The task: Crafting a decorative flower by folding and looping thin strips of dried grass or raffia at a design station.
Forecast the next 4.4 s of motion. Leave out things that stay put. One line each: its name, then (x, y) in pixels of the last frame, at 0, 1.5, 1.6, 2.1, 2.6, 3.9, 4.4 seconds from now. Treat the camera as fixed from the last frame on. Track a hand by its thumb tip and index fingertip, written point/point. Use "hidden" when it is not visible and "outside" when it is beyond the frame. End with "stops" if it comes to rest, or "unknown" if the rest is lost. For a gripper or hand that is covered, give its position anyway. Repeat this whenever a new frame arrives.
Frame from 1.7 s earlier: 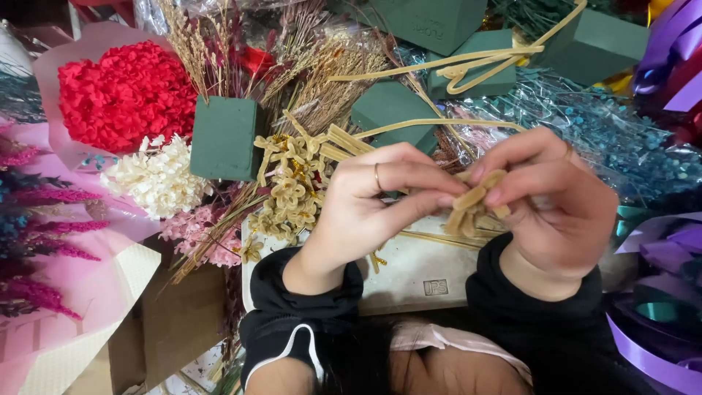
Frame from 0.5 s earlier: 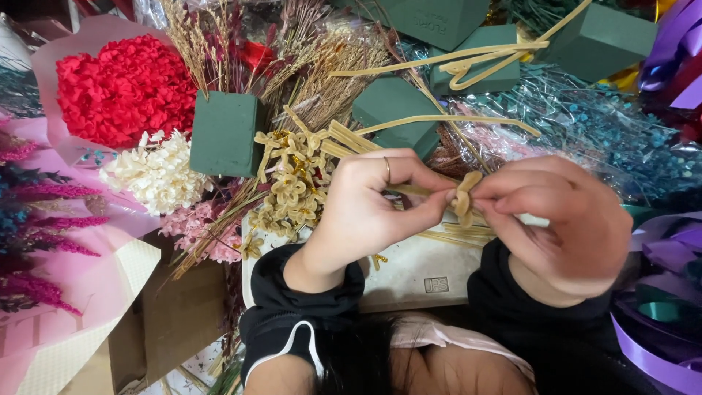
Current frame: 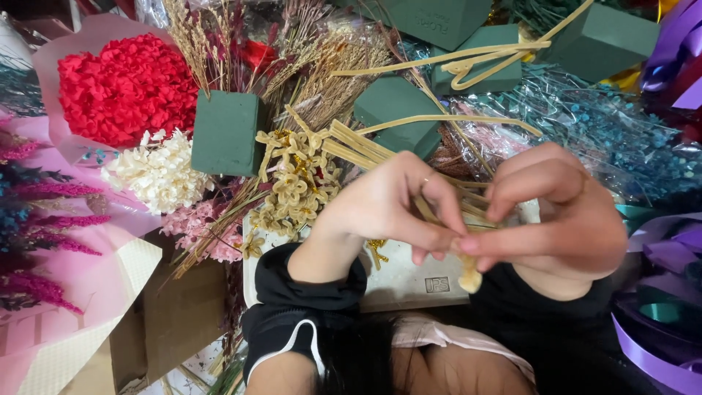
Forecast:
tan looped pipe-cleaner flower: (468, 261) (480, 231) (480, 228) (481, 255) (471, 160) (453, 190) (468, 198)
left hand: (458, 247)/(464, 239) (457, 202)/(462, 208) (456, 199)/(458, 206) (457, 257)/(459, 240) (448, 179)/(430, 158) (466, 197)/(465, 186) (467, 214)/(498, 200)
right hand: (460, 256)/(466, 244) (501, 220)/(499, 213) (502, 221)/(498, 211) (478, 248)/(473, 250) (495, 156)/(488, 152) (487, 181)/(481, 181) (502, 196)/(492, 199)

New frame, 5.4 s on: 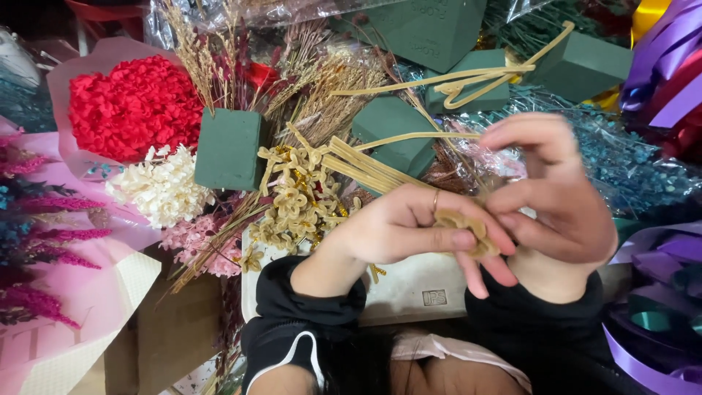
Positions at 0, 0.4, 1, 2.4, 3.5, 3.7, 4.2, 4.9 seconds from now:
tan looped pipe-cleaner flower: (466, 232) (459, 244) (464, 252) (473, 254) (473, 324) (476, 348) (464, 352) (466, 349)
left hand: (470, 243)/(504, 249) (461, 278)/(492, 250) (479, 270)/(506, 270) (467, 265)/(494, 261) (458, 322)/(493, 334) (464, 347)/(495, 350) (457, 356)/(477, 369) (458, 355)/(501, 371)
right hand: (505, 213)/(489, 214) (489, 228)/(493, 240) (494, 221)/(483, 234) (498, 194)/(481, 202) (499, 252)/(483, 271) (519, 259)/(507, 289) (516, 337)/(481, 297) (516, 310)/(499, 318)

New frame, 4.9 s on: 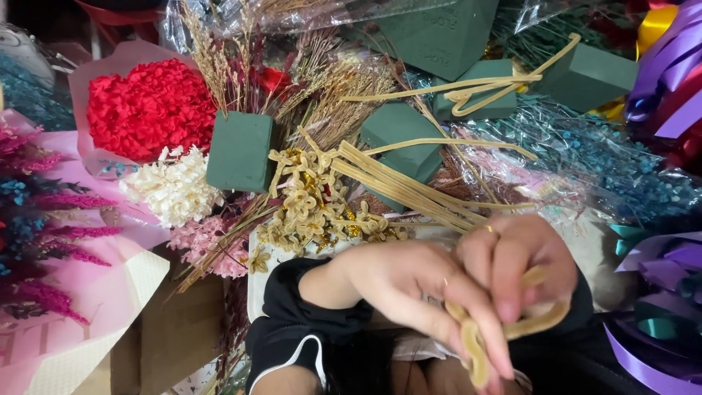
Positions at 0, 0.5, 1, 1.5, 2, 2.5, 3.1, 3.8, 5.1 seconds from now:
tan looped pipe-cleaner flower: (473, 345) (492, 368) (475, 327) (456, 228) (483, 224) (478, 228) (482, 230) (459, 192) (415, 166)
left hand: (465, 350)/(507, 367) (473, 361)/(522, 378) (468, 329)/(511, 348) (463, 226)/(486, 227) (451, 216)/(456, 163) (464, 217)/(486, 192) (461, 214)/(494, 201) (433, 181)/(467, 155) (444, 175)/(460, 153)
right hand: (524, 305)/(506, 314) (552, 313)/(544, 332) (544, 276)/(545, 300) (491, 185)/(469, 193) (444, 227)/(491, 202) (597, 175)/(549, 185) (518, 217)/(516, 209) (454, 225)/(458, 215) (467, 170)/(462, 170)

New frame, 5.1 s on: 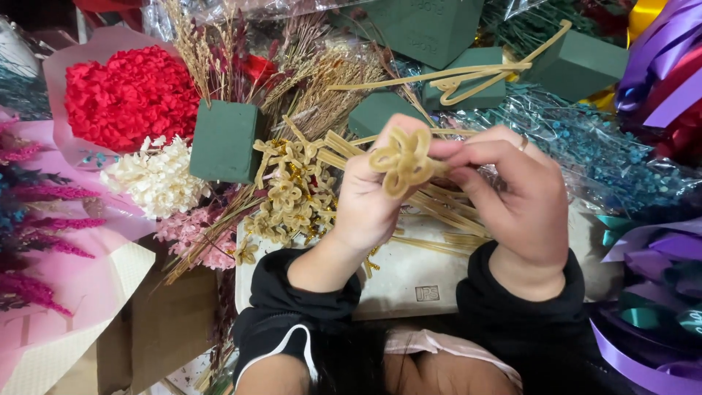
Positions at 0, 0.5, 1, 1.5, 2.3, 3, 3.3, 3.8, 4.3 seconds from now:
tan looped pipe-cleaner flower: (403, 160) (435, 196) (441, 217) (456, 242) (454, 241) (454, 237) (447, 226) (455, 199) (439, 202)
left hand: (432, 169)/(448, 147) (440, 188)/(441, 166) (429, 203)/(434, 188) (447, 219)/(474, 215) (437, 217)/(472, 213) (434, 217)/(455, 209) (427, 218)/(439, 207) (441, 219)/(461, 193) (435, 216)/(436, 186)
right hand: (456, 164)/(451, 164) (424, 175)/(449, 163) (455, 188)/(456, 181) (471, 183)/(468, 184) (477, 182)/(476, 174) (500, 211)/(508, 196) (495, 253)/(499, 244) (491, 253)/(493, 247) (463, 247)/(486, 241)

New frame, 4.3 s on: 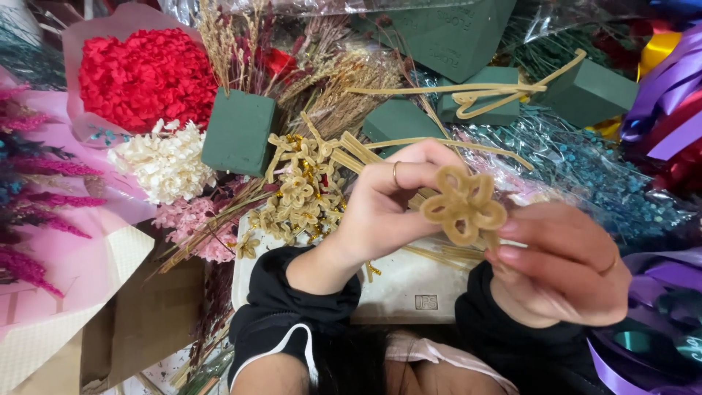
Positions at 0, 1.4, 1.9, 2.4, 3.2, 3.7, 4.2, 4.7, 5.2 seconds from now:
tan looped pipe-cleaner flower: (464, 206) (483, 221) (484, 225) (499, 215) (499, 218) (499, 211) (515, 221) (505, 224) (510, 224)
left hand: (461, 219)/(465, 190) (465, 227)/(470, 202) (460, 223)/(473, 206) (477, 215)/(483, 199) (476, 229)/(491, 204) (472, 206)/(497, 190) (460, 217)/(499, 202) (486, 227)/(502, 204) (475, 227)/(502, 207)
right hand: (483, 252)/(505, 248) (484, 236)/(514, 242) (490, 248)/(489, 244) (494, 228)/(546, 251) (479, 237)/(505, 231) (511, 220)/(522, 208) (561, 216)/(556, 217) (519, 210)/(535, 206) (520, 213)/(527, 217)

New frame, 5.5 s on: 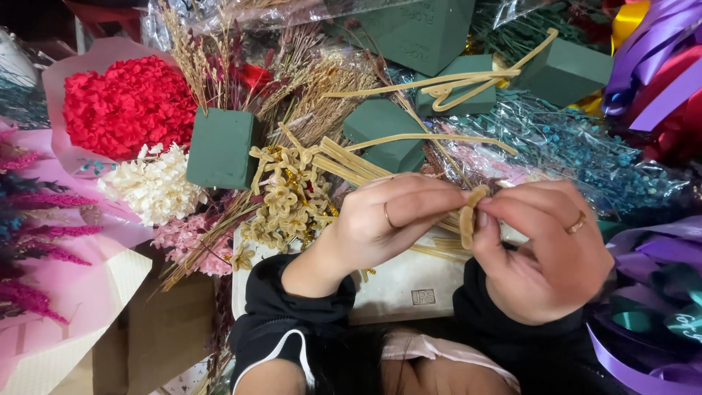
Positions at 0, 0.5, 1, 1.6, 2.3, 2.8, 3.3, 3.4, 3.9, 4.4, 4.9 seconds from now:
tan looped pipe-cleaner flower: (471, 215) (470, 220) (475, 223) (463, 252) (455, 217) (451, 206) (452, 218) (449, 214) (448, 225) (447, 226) (443, 253)
left hand: (445, 214)/(463, 197) (438, 224)/(462, 211) (447, 232)/(473, 224) (449, 250)/(469, 220) (441, 224)/(459, 191) (376, 195)/(448, 185) (448, 233)/(458, 202) (447, 231)/(454, 200) (445, 234)/(443, 217) (454, 240)/(473, 223) (445, 269)/(459, 270)
right hand: (487, 200)/(488, 208) (486, 209)/(486, 210) (489, 214)/(498, 225) (491, 247)/(481, 232) (473, 205)/(480, 185) (470, 211)/(478, 197) (477, 206)/(473, 206) (472, 201)/(470, 204) (475, 181)/(471, 184) (462, 179)/(461, 183) (472, 225)/(463, 222)

